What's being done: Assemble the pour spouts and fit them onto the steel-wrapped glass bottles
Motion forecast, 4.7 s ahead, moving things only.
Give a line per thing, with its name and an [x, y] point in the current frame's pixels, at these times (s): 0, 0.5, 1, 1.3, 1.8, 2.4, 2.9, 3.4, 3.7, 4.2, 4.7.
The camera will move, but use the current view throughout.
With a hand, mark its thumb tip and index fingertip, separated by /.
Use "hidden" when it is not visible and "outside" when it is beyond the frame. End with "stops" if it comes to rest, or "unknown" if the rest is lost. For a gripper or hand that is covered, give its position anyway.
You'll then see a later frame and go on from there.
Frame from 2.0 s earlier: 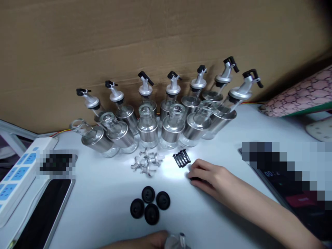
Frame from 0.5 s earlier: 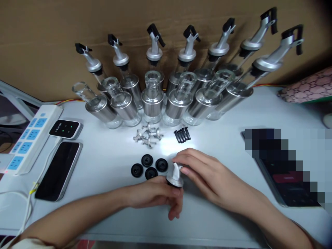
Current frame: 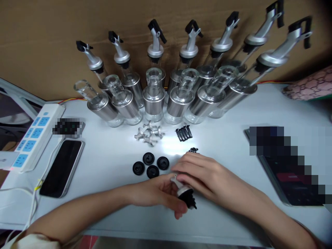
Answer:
silver spout body: [181, 187] [183, 181] [179, 179] [175, 177] stops
black round stopper: [188, 199] [187, 195] [187, 181] [184, 173] stops
left hand: [191, 207]/[185, 202] [184, 198]/[185, 189] [178, 178]/[181, 203] [177, 167]/[184, 206] [176, 163]/[171, 199] [176, 165]/[171, 200] [176, 163]/[172, 201] stops
right hand: [179, 174]/[174, 178] [180, 207]/[191, 189] [188, 180]/[177, 170] [188, 169]/[183, 167] [185, 177]/[185, 169] [184, 181]/[181, 171] [184, 178]/[188, 169] [184, 178]/[189, 169] [183, 177]/[188, 168] [183, 177]/[186, 170] [184, 177]/[184, 172]

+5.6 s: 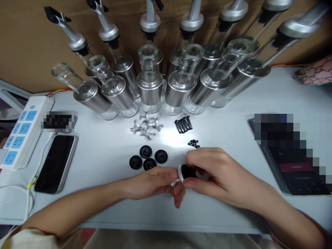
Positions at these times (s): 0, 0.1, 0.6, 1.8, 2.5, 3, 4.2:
silver spout body: [178, 177] [178, 176] [173, 173] [179, 179] [178, 175] [176, 176] [142, 120]
black round stopper: [188, 172] [187, 169] [184, 172] [185, 172] [188, 171] [187, 173] [167, 169]
left hand: [177, 171]/[174, 195] [176, 168]/[174, 192] [173, 160]/[158, 184] [183, 181]/[178, 195] [177, 171]/[170, 194] [174, 171]/[160, 191] [138, 123]/[141, 117]
right hand: [178, 176]/[201, 180] [178, 174]/[199, 180] [184, 180]/[185, 178] [178, 176]/[198, 185] [190, 174]/[183, 172] [198, 175]/[187, 175] [177, 172]/[165, 175]

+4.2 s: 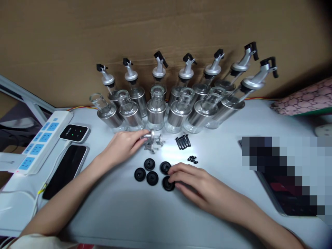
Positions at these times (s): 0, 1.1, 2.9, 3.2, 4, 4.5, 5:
black round stopper: [169, 183] [167, 183] hidden [165, 202] stops
steel-wrapped glass bottle: [228, 109] [228, 109] [228, 109] [228, 109] [252, 103] [278, 97] [199, 159]
silver pour spout with black stopper: [255, 81] [255, 81] [255, 81] [255, 81] [314, 60] outside [250, 104]
black spout lever: [271, 64] [271, 64] [271, 64] [271, 64] outside hidden hidden
left hand: [145, 138]/[148, 133] [157, 147]/[159, 134] unknown
right hand: [178, 183]/[168, 187] [177, 189]/[166, 186] [166, 210]/[163, 207] [189, 109]/[185, 113] unknown

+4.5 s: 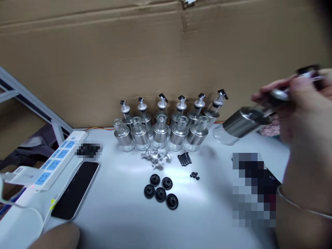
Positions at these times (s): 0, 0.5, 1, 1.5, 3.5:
steel-wrapped glass bottle: [243, 123] [195, 165] [181, 173] [184, 182] [220, 133]
silver pour spout with black stopper: [283, 94] [213, 128] [190, 139] [193, 150] hidden
black spout lever: [310, 71] [216, 110] [196, 124] hidden hidden
right hand: [276, 81]/[268, 89] [199, 112]/[211, 124] [181, 120]/[184, 132] [178, 128]/[194, 149] [224, 127]/[227, 127]

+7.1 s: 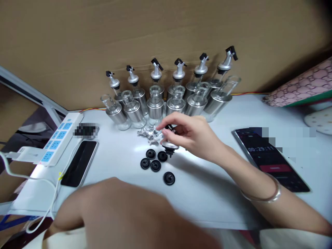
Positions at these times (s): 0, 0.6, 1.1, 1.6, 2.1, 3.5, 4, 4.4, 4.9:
silver pour spout with black stopper: [170, 144] [174, 158] [168, 159] [168, 165] [160, 153] [163, 154] stops
black spout lever: [182, 119] [180, 146] [173, 148] [172, 153] [193, 130] [187, 132] stops
left hand: [179, 239]/[174, 205] [176, 165]/[171, 158] [177, 165]/[168, 158] [171, 168]/[168, 166] [162, 158]/[162, 154] [165, 159]/[164, 152] stops
right hand: [162, 131]/[160, 130] [172, 151]/[173, 146] [166, 153]/[171, 151] [171, 152]/[177, 162] [199, 127]/[199, 138] [189, 137]/[187, 134] [190, 136]/[188, 134] [188, 137]/[186, 133] [186, 139]/[184, 137]

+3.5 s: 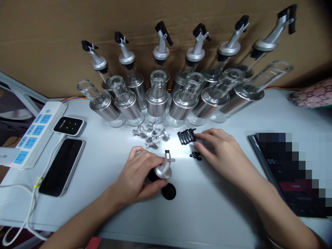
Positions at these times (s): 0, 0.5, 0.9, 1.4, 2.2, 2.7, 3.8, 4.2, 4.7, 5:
left hand: [166, 180]/[165, 166] [166, 180]/[165, 166] [167, 179]/[166, 167] [166, 178]/[167, 163] [166, 178]/[167, 164] [167, 178]/[168, 164] [168, 177]/[169, 164] [162, 181]/[166, 171] [173, 191]/[172, 166] [172, 181]/[173, 166]
right hand: [195, 142]/[193, 137] [197, 141]/[193, 136] [195, 142]/[192, 136] [192, 145]/[188, 140] [184, 152]/[182, 140] [185, 150]/[184, 137] [182, 156]/[180, 139] [184, 159]/[172, 153] [182, 166]/[177, 171] [184, 170]/[185, 180]

